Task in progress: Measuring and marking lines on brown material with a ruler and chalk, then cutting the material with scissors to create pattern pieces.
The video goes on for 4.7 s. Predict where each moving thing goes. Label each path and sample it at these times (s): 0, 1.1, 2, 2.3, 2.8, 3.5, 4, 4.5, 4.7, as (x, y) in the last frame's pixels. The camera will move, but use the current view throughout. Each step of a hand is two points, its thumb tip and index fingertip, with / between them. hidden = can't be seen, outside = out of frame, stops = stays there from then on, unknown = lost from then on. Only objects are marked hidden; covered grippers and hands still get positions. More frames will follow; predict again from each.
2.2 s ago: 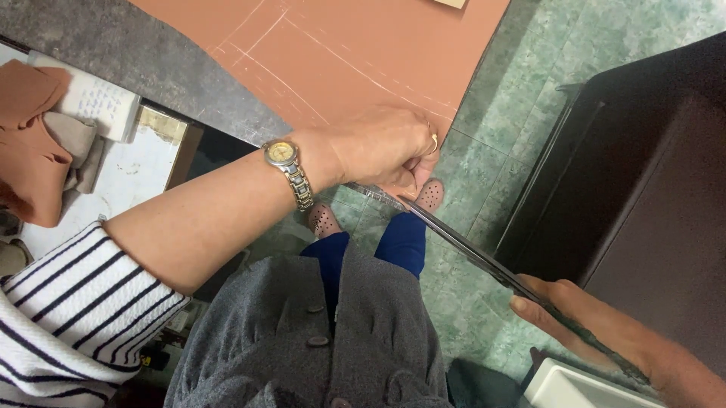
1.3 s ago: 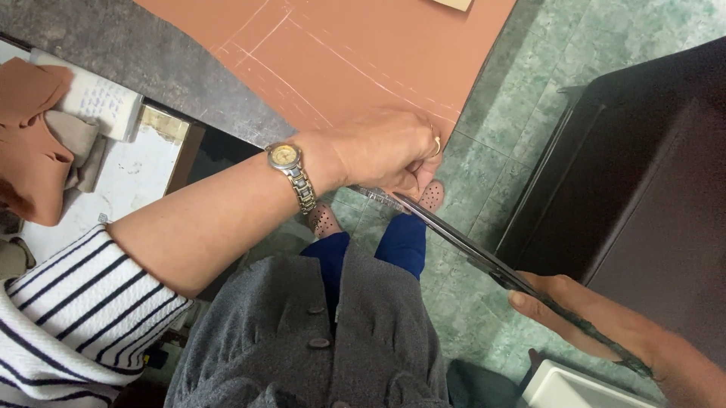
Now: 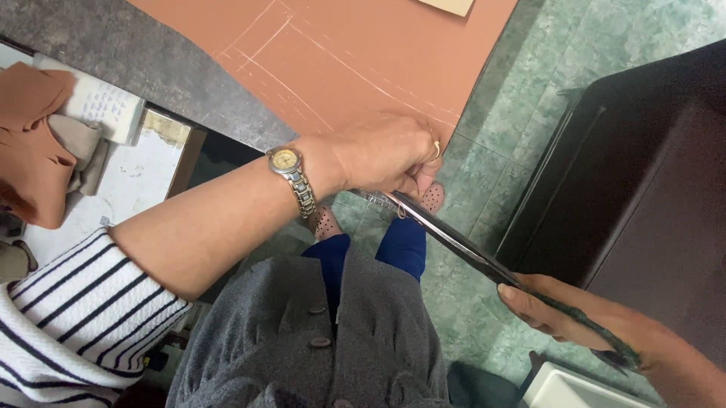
large tailor's scissors with green-wrapped handles: (495, 271) (493, 267) (485, 259) (483, 256) (476, 254) (470, 248) (465, 243) (464, 240) (460, 238)
left hand: (407, 186)/(409, 191) (380, 159)/(372, 168) (350, 153)/(363, 158) (350, 152)/(364, 156) (351, 154)/(365, 157) (353, 142)/(359, 156) (357, 137)/(357, 157) (355, 115)/(360, 137) (308, 86)/(310, 74)
right hand: (505, 291)/(509, 315) (506, 287)/(503, 276) (494, 278)/(500, 305) (491, 276)/(489, 304) (484, 275)/(477, 290) (480, 271)/(475, 258) (469, 262)/(463, 255) stops

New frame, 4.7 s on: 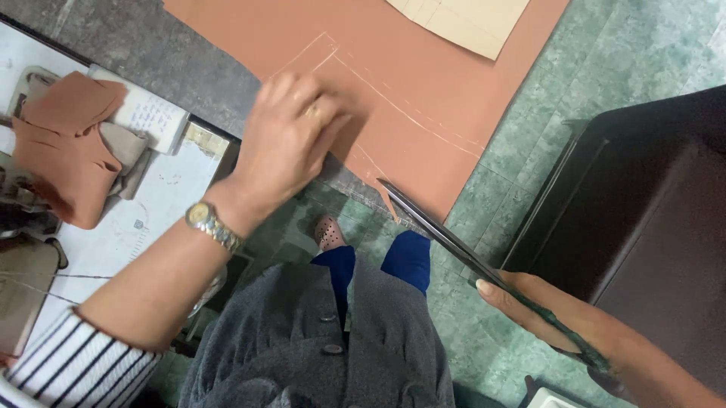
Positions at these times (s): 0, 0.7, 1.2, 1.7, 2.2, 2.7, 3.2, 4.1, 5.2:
large tailor's scissors with green-wrapped handles: (478, 267) (472, 266) (472, 267) (463, 262) (459, 263) (453, 254) (463, 260) (439, 243) (432, 224)
left hand: (350, 122)/(354, 112) (325, 170)/(341, 151) (323, 172)/(340, 153) (323, 173)/(340, 155) (321, 174)/(340, 155) (323, 174)/(341, 155) (323, 171)/(338, 148) (307, 149)/(316, 131) (288, 134)/(297, 107)
right hand: (486, 291)/(481, 282) (469, 290)/(492, 314) (479, 283)/(483, 315) (464, 277)/(488, 311) (464, 277)/(471, 312) (464, 283)/(459, 308) (495, 278)/(485, 293) (474, 274)/(461, 284) (429, 239)/(458, 275)

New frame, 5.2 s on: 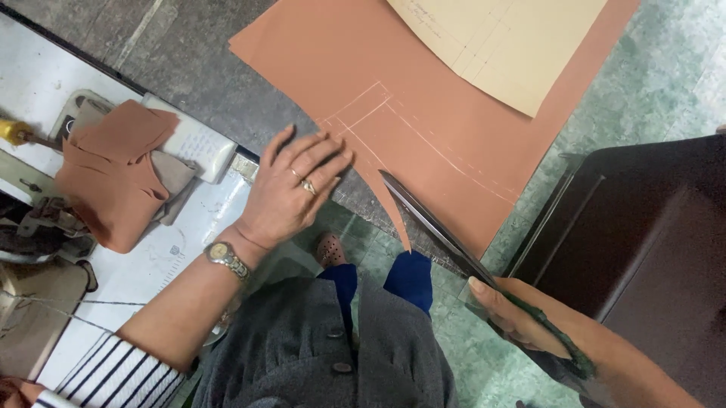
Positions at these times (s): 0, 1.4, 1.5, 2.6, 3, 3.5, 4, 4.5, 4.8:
large tailor's scissors with green-wrapped handles: (472, 267) (456, 243) (456, 243) (449, 230) (444, 219) (432, 212) (435, 207) (424, 202) (436, 203)
left hand: (338, 173)/(353, 152) (332, 170)/(348, 148) (334, 169)/(347, 149) (317, 147)/(327, 127) (316, 150)/(327, 129) (315, 151)/(327, 129) (319, 148)/(313, 140) stops
right hand: (471, 282)/(496, 318) (456, 263)/(462, 289) (456, 264)/(458, 287) (441, 244)/(425, 250) (443, 225)/(405, 208) (423, 221)/(389, 198) (434, 222)/(467, 256) (418, 214)/(405, 218) (434, 213)/(472, 247)

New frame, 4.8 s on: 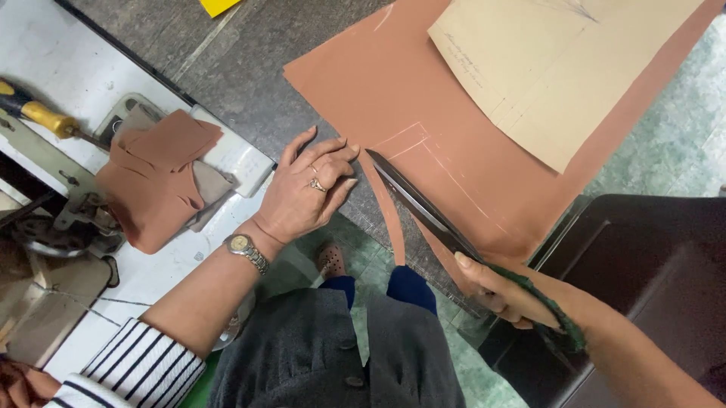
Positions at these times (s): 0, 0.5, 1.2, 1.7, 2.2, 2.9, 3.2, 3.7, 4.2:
large tailor's scissors with green-wrapped handles: (461, 245) (480, 217) (485, 175) (492, 171) (528, 164) (578, 228) (599, 273) (634, 340) (635, 351)
thin strip of brown fabric: (388, 209) (388, 209) (384, 202) (373, 209) (203, 215) outside (147, 187) (139, 194) (139, 194)
left hand: (354, 178)/(348, 173) (389, 191)/(358, 187) (384, 188)/(362, 187) (366, 190)/(366, 203) (144, 204)/(140, 207) outside (158, 174)/(139, 187) (485, 289)/(502, 264) (502, 286)/(524, 267)
right hand: (458, 255)/(492, 292) (486, 224)/(533, 257) (487, 182)/(536, 195) (498, 185)/(566, 190) (525, 181)/(577, 198) (562, 250)/(529, 254) (574, 293)/(612, 312) (644, 359)/(643, 391) (661, 374)/(633, 399)

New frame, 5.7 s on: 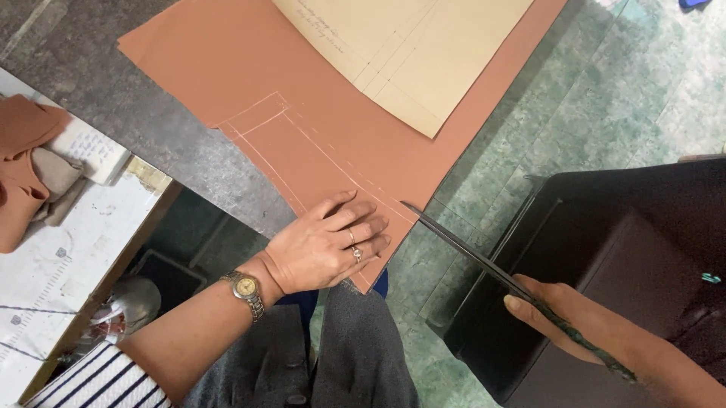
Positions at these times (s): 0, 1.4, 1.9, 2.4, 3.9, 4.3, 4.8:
large tailor's scissors with green-wrapped handles: (507, 281) (498, 272) (494, 272) (481, 267) (463, 256) (455, 253) (455, 252)
left hand: (375, 253)/(386, 243) (372, 252)/(386, 241) (372, 254)/(385, 242) (371, 252)/(385, 243) (369, 251)/(383, 242) (368, 251)/(382, 242) (343, 201)/(329, 156)
right hand: (505, 302)/(518, 322) (499, 293)/(514, 314) (492, 292)/(516, 314) (478, 287)/(482, 308) (461, 275)/(471, 298) (451, 271)/(475, 294) (451, 272)/(474, 291)

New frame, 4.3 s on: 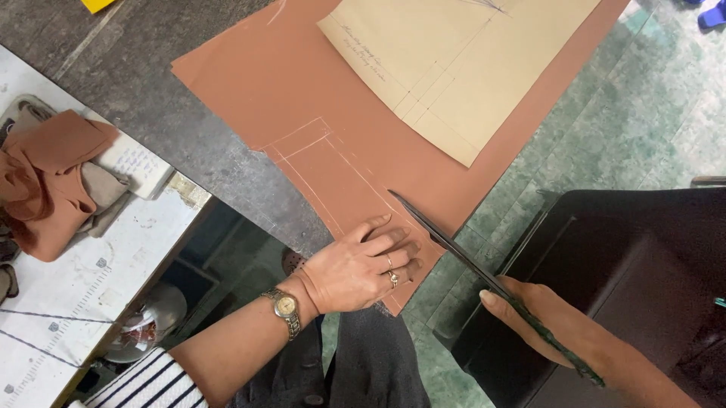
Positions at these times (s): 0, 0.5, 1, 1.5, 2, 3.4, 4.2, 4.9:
large tailor's scissors with green-wrapped handles: (484, 278) (484, 278) (481, 276) (472, 271) (462, 262) (437, 240) (424, 227) (422, 223)
left hand: (401, 274)/(416, 265) (384, 227)/(371, 183) (367, 204)/(323, 137) stops
right hand: (481, 296)/(503, 320) (481, 297)/(504, 317) (478, 295)/(486, 318) (476, 293)/(465, 288) (458, 280)/(471, 309) (434, 265)/(429, 257) (426, 269)/(417, 256) (466, 260)/(417, 248)

